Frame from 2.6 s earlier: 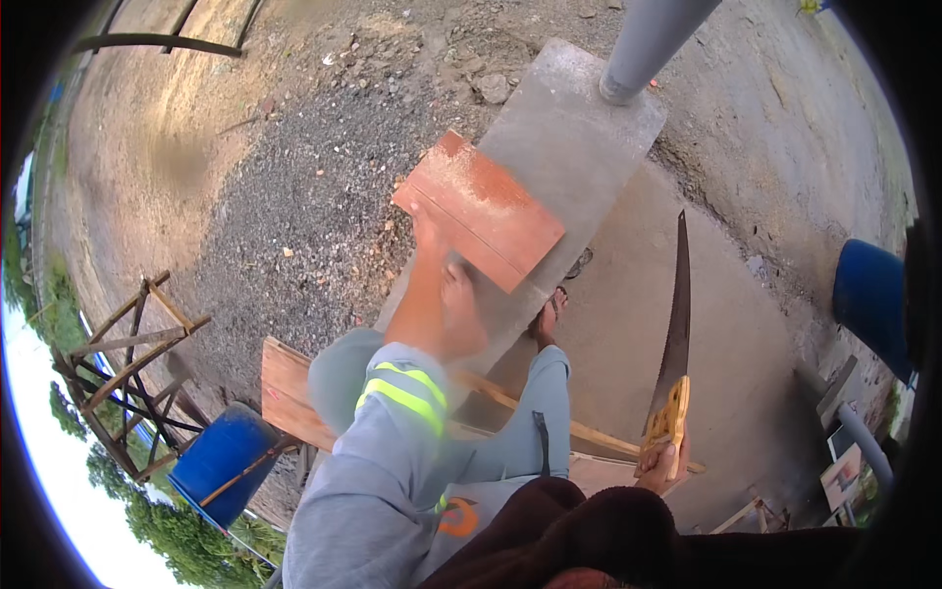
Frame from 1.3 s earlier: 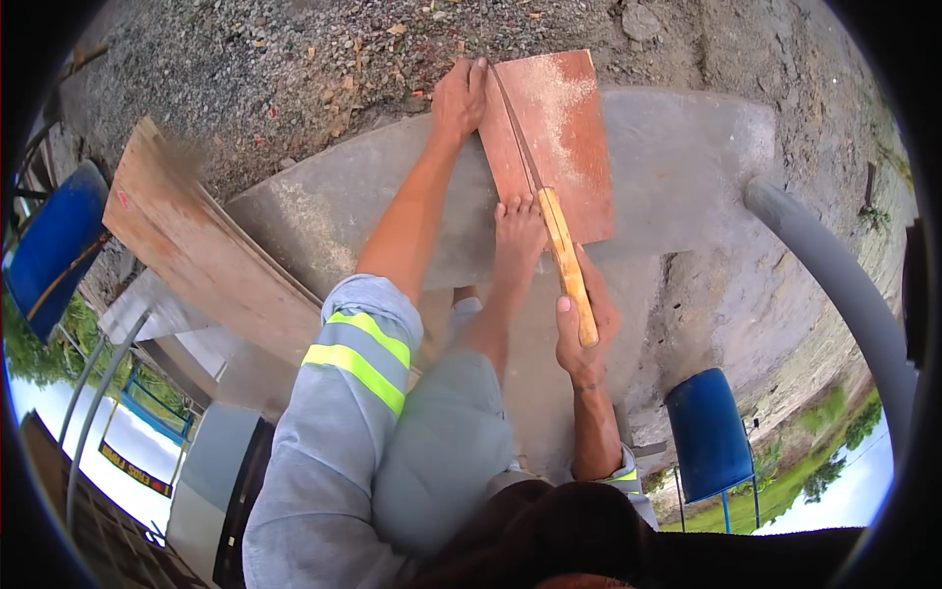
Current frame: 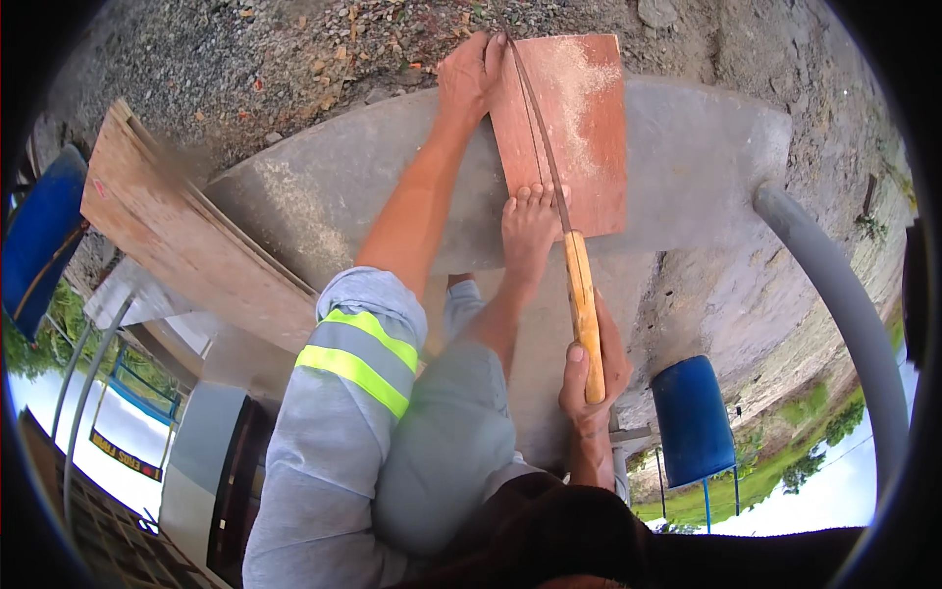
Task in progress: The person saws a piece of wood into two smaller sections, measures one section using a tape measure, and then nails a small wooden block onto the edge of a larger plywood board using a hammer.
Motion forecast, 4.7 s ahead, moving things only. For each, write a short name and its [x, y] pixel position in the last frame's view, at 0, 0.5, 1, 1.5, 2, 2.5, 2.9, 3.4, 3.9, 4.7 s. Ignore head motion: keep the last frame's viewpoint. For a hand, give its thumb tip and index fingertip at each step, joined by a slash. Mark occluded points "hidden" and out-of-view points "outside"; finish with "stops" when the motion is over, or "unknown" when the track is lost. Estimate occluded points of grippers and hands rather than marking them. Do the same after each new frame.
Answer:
hand saw with yellow wooden handle: [568, 233] [565, 240] [553, 188] [541, 159] [550, 143] [541, 54] [562, 267] [561, 219] [570, 220] [540, 149]
small reddish plywood board: [564, 135] [554, 131] [556, 131] [559, 128] [567, 128] [585, 131] [559, 132] [558, 127] [567, 132] [553, 129]
left hand: [500, 40]/[486, 51] [490, 40]/[472, 56] [490, 38]/[475, 53] [481, 35]/[477, 51] [493, 37]/[491, 55] [496, 39]/[497, 53] [486, 44]/[484, 60] [485, 43]/[483, 59] [495, 42]/[493, 56] [473, 38]/[472, 54]
right hand: [576, 339]/[600, 289] [575, 352]/[590, 307] [573, 290]/[583, 238] [558, 265]/[574, 219] [566, 252]/[587, 204] [548, 162]/[565, 126] [563, 366]/[588, 314] [573, 331]/[595, 280] [578, 334]/[601, 286] [556, 257]/[578, 209]

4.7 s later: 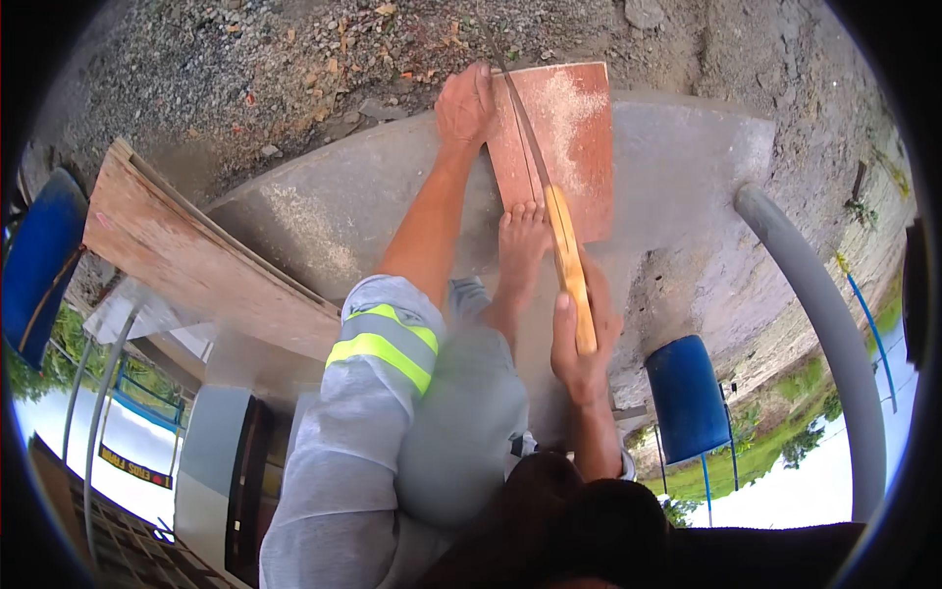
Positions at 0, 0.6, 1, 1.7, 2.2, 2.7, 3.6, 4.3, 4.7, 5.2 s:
hand saw with yellow wooden handle: [549, 191] [600, 271] [578, 224] [555, 136] [550, 127] [547, 137] [582, 272] [564, 92] [545, 87] [538, 85]
small reddish plywood board: [556, 152] [582, 159] [569, 153] [574, 152] [575, 151] [569, 151] [573, 154] [575, 163] [572, 163] [565, 166]
left hand: [483, 62]/[481, 76] [508, 72]/[503, 85] [504, 73]/[503, 82] [507, 70]/[501, 83] [508, 70]/[504, 84] [501, 75]/[497, 88] [509, 74]/[504, 88] [532, 73]/[526, 83] [534, 71]/[524, 81] [521, 68]/[517, 80]
right hand: [560, 289]/[579, 244] [591, 375]/[620, 321] [592, 348]/[612, 293] [567, 234]/[586, 196] [564, 219]/[576, 188] [558, 231]/[579, 190] [584, 375]/[610, 331] [597, 166]/[605, 120] [562, 37]/[577, 46] [521, 37]/[547, 24]

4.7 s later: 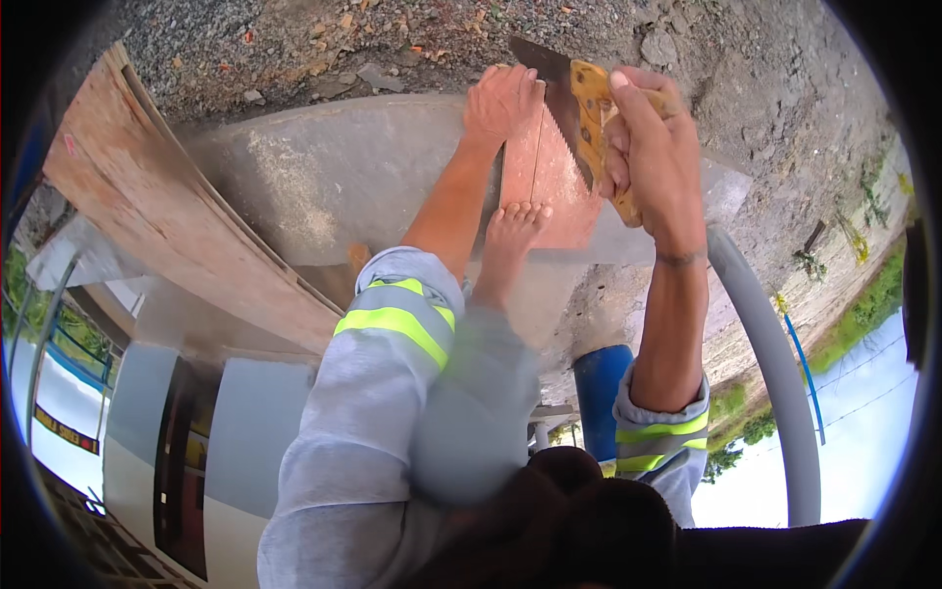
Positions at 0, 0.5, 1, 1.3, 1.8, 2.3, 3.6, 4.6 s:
hand saw with yellow wooden handle: [581, 110] [576, 108] [580, 114] [567, 121] [651, 131] [682, 138] [679, 217] [684, 151]
left hand: [537, 79]/[523, 85] [527, 74]/[517, 83] [527, 77]/[513, 84] [531, 81]/[517, 88] [530, 77]/[514, 85] [532, 81]/[522, 88] [531, 75]/[517, 79] [532, 59]/[522, 63]
right hand: [618, 77]/[615, 80] [587, 67]/[591, 52] [608, 138]/[662, 73] [538, 208]/[625, 80] [804, 157]/[763, 59] [817, 158]/[762, 154] [750, 312]/[824, 232] [787, 201]/[822, 108]

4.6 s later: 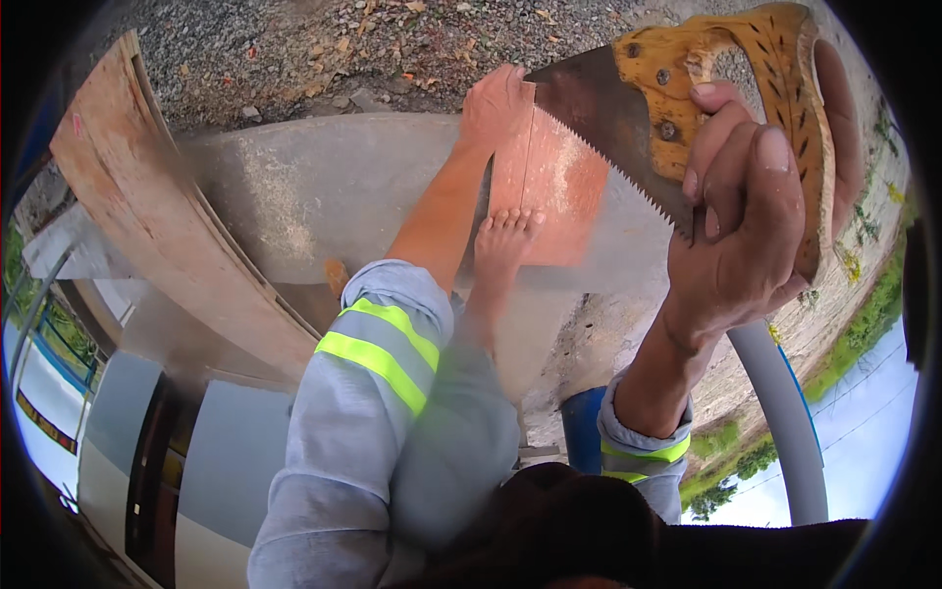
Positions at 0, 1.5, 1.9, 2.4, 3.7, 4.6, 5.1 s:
hand saw with yellow wooden handle: [670, 125] [589, 259] [547, 304] [561, 242] [639, 359] [606, 457] [606, 457]
small reddish plywood board: [546, 180] [559, 175] [557, 174] [550, 168] [566, 176] stops
left hand: [529, 76]/[519, 81] [544, 84]/[527, 82] [526, 67]/[512, 79] [513, 55]/[504, 65] outside [538, 225]/[528, 188] [565, 243]/[565, 213]
right hand: [784, 157]/[808, 73] [577, 403]/[643, 371] [535, 408]/[572, 368] [560, 341]/[582, 305] [517, 294]/[564, 288] [340, 387]/[348, 377] [421, 404]/[426, 400]

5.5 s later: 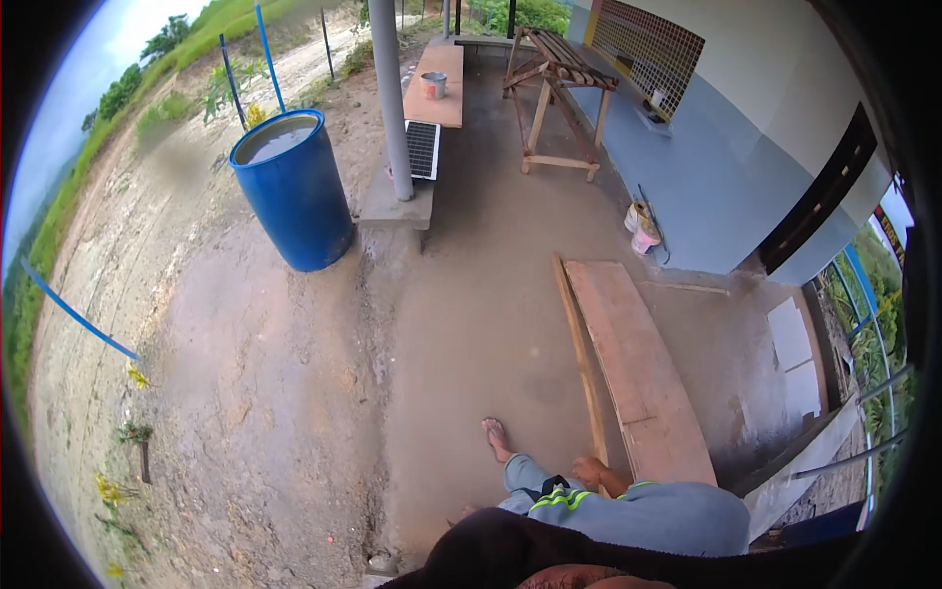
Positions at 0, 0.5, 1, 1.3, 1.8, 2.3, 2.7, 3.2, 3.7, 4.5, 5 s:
narrow plywood strip: hidden [421, 249] [489, 122] [506, 97] [480, 82] [502, 60] [487, 39] [474, 32] [490, 27] [539, 29] [554, 22]
black and orange tape measure: hidden hidden hidden hidden hidden [534, 30] [534, 30] [534, 30] [533, 34] [520, 25] [513, 39]
left hand: [408, 544]/[403, 550] [398, 271]/[395, 266] [453, 118]/[455, 128] [473, 86]/[474, 97] [466, 77]/[467, 87] [486, 44]/[491, 55] [479, 44]/[483, 49] [475, 34]/[473, 38] [489, 28]/[490, 33] [526, 30]/[528, 32] [553, 22]/[557, 25]
right hand: [573, 472]/[571, 471] [560, 361]/[557, 358] [596, 327]/[594, 328] [536, 308]/[535, 312] [574, 137]/[575, 138] [532, 65]/[529, 69] [493, 31]/[492, 32] [524, 35]/[526, 37] [529, 37]/[539, 39] [517, 29]/[526, 28] [507, 43]/[518, 42]

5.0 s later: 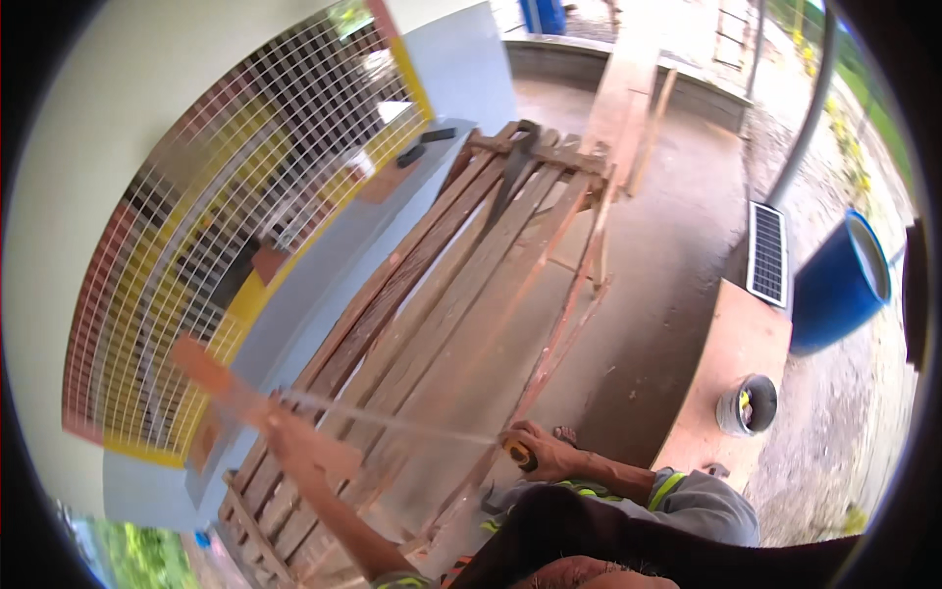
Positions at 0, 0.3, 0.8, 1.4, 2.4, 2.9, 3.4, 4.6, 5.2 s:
narrow plywood strip: [265, 411] [393, 327] [391, 287] [383, 277] [405, 313] [458, 337] [497, 351] [403, 302] [418, 265]
black and orange tape measure: [520, 454] [536, 413] [511, 423] [492, 405] [568, 372] [623, 308] [619, 316] [555, 393] [508, 406]
left hand: [271, 409]/[272, 396] [389, 358]/[416, 338] [378, 323]/[414, 301] [404, 301]/[402, 275] [442, 324]/[438, 313] [430, 315]/[434, 287] [423, 322]/[424, 282] [359, 265]/[359, 250] [390, 246]/[367, 210]
right hand: [527, 475]/[502, 441] [537, 443]/[523, 398] [515, 452]/[500, 404] [501, 436]/[493, 406] [502, 370]/[493, 366] [557, 332]/[549, 320] [567, 343]/[557, 334] [538, 368]/[535, 371] [507, 367]/[505, 369]

